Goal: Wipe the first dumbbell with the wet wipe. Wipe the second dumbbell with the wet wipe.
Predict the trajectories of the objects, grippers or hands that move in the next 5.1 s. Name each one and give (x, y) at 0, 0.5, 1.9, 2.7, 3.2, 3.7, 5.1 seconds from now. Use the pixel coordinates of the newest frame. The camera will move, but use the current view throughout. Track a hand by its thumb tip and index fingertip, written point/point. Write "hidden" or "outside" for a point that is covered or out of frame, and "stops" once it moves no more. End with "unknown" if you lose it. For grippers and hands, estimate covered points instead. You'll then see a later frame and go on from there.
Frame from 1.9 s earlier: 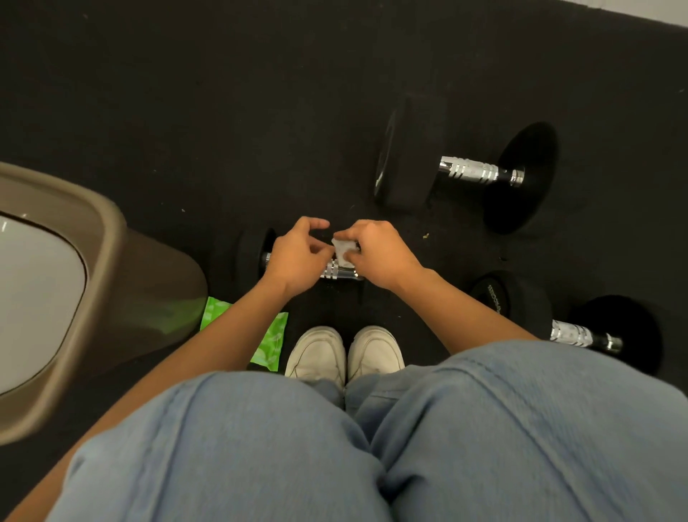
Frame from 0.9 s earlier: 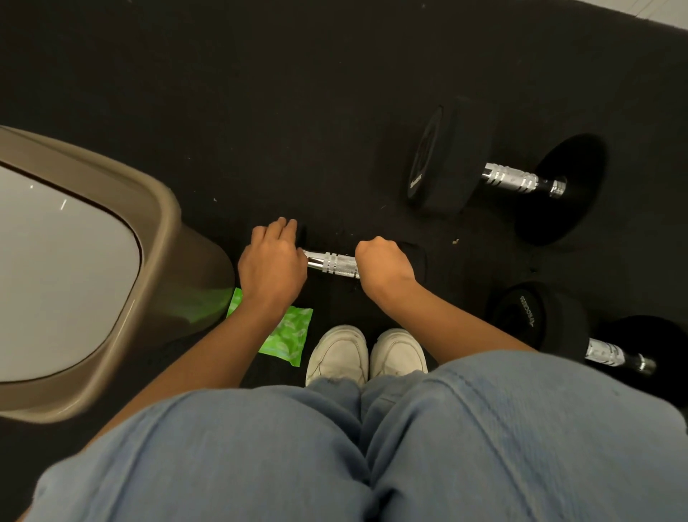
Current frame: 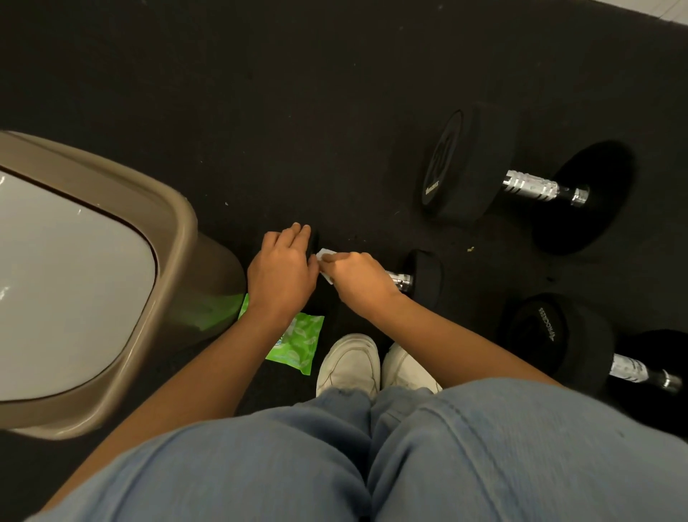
white wet wipe: (326, 262) (331, 255) hidden hidden (326, 256) (330, 260) (620, 302)
left hand: (313, 252)/(302, 219) (312, 251)/(301, 220) (314, 250)/(304, 216) (313, 251)/(302, 217) (312, 251)/(303, 217) (313, 251)/(303, 218) (629, 300)/(620, 277)
right hand: (335, 278)/(317, 260) (346, 274)/(320, 256) (367, 274)/(356, 261) (390, 277)/(382, 261) (341, 274)/(322, 257) (347, 278)/(325, 262) (632, 317)/(637, 271)

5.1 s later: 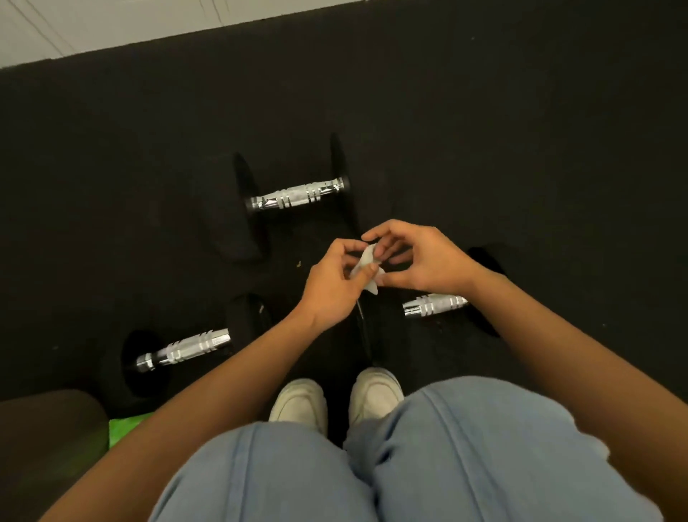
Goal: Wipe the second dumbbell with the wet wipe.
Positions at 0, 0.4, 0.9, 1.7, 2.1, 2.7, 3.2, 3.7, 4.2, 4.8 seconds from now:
white wet wipe: (368, 269) (420, 273) (420, 288) (419, 308) (418, 313) (423, 301) (422, 299) (432, 298) (433, 300) (431, 310)
left hand: (375, 263)/(367, 246) (432, 271)/(432, 251) (423, 296)/(424, 294) (413, 299)/(418, 296) (413, 300)/(420, 295) (417, 296)/(422, 287) (417, 292)/(424, 285) (424, 292)/(435, 282) (428, 296)/(436, 286) (427, 309)/(433, 298)
right hand: (374, 280)/(362, 240) (462, 253)/(452, 236) (484, 261)/(474, 243) (484, 262)/(477, 247) (484, 261)/(478, 244) (489, 255)/(492, 244) (493, 249)/(492, 243) (496, 250)/(492, 243) (495, 254)/(491, 242) (497, 257)/(493, 244)

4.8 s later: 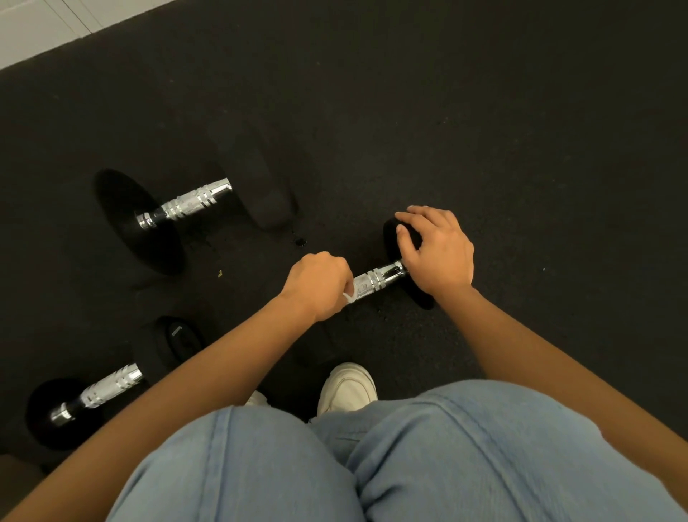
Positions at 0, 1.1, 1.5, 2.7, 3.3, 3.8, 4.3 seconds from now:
white wet wipe: (350, 295) (355, 296) (352, 289) (360, 280) (356, 285) (363, 289) (369, 292)
left hand: (344, 295)/(352, 281) (349, 296)/(358, 281) (348, 287)/(357, 276) (351, 269)/(366, 259) (352, 278)/(362, 267) (362, 286)/(372, 270) (366, 290)/(376, 270)

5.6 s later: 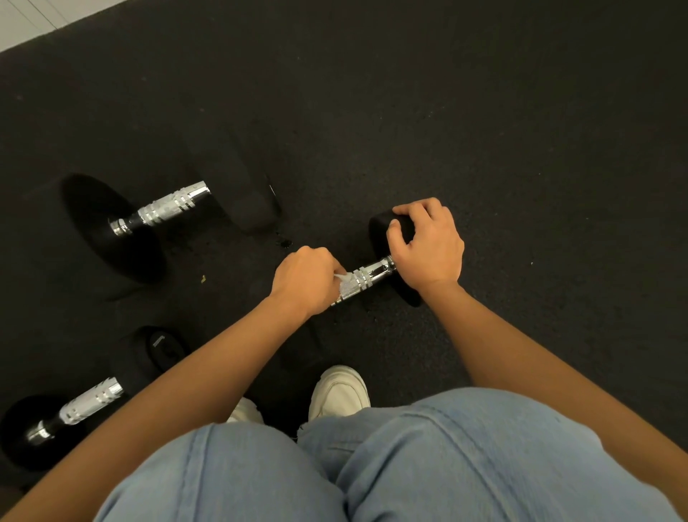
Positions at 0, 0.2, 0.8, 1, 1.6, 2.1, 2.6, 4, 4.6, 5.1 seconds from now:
white wet wipe: (343, 281) (342, 281) (350, 277) (348, 279) (356, 276) (355, 278) (360, 283) (352, 278) (368, 274) (373, 273)
left hand: (333, 273)/(345, 264) (331, 276)/(343, 267) (343, 269)/(353, 260) (336, 274)/(349, 263) (348, 272)/(361, 253) (347, 274)/(361, 256) (356, 282)/(368, 261) (343, 277)/(353, 261) (362, 273)/(371, 257) (366, 271)/(377, 254)
right hand: (394, 219)/(398, 211) (394, 220)/(397, 212) (394, 220)/(397, 210) (395, 219)/(396, 210) (395, 219)/(397, 210) (394, 219)/(397, 210) (395, 220)/(398, 210) (395, 220)/(397, 211) (399, 224)/(397, 210) (409, 224)/(400, 212)

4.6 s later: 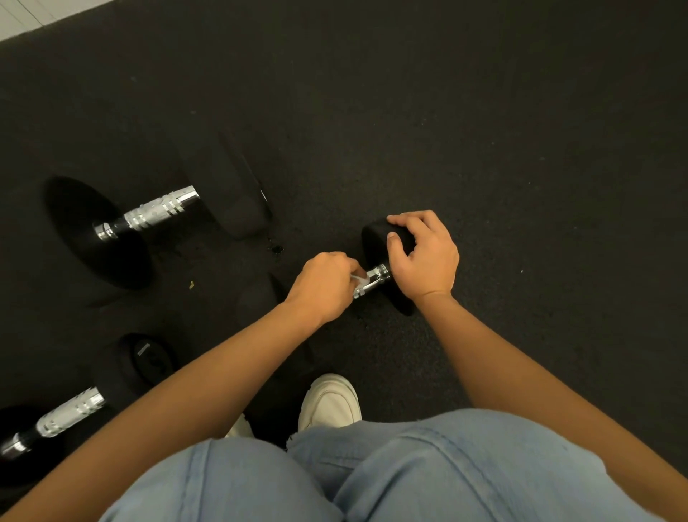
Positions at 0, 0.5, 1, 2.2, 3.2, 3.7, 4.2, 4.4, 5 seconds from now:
white wet wipe: (360, 282) (365, 281) (365, 274) (370, 291) (378, 276) (371, 270) (360, 270) (370, 279) (357, 285)
left hand: (354, 281)/(363, 265) (358, 279)/(369, 262) (364, 268)/(371, 257) (366, 293)/(374, 272) (375, 277)/(380, 255) (368, 267)/(373, 251) (358, 267)/(361, 253) (367, 278)/(373, 261) (353, 285)/(363, 264)

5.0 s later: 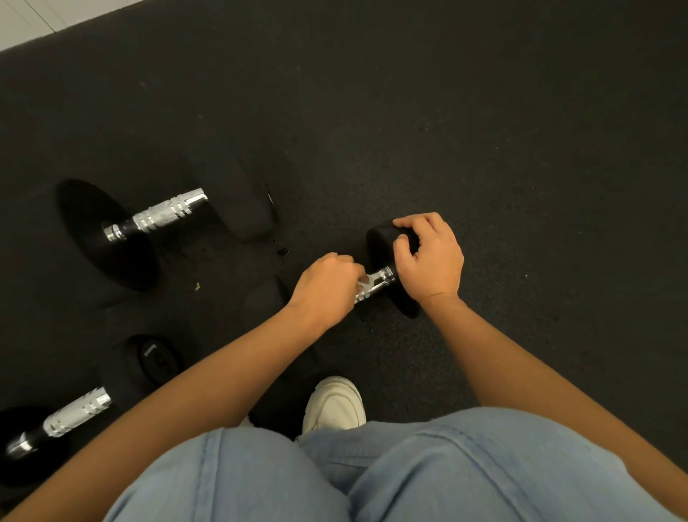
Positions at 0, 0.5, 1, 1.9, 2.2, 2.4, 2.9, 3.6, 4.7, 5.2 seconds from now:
white wet wipe: (362, 287) (335, 271) (348, 262) hidden hidden hidden hidden (352, 287) (319, 297) hidden
left hand: (358, 287)/(368, 266) (336, 258)/(332, 248) (312, 272)/(314, 248) (291, 287)/(299, 275) (289, 285)/(299, 274) (290, 285)/(300, 276) (289, 285)/(301, 280) (288, 283)/(298, 273) (288, 282)/(275, 257) (288, 279)/(276, 258)
right hand: (402, 233)/(397, 221) (345, 260)/(342, 235) (352, 257)/(338, 226) (368, 279)/(363, 269) (372, 280)/(367, 268) (368, 294)/(360, 269) (373, 289)/(369, 274) (357, 289)/(348, 272) (318, 297)/(312, 285) (309, 305)/(297, 291)

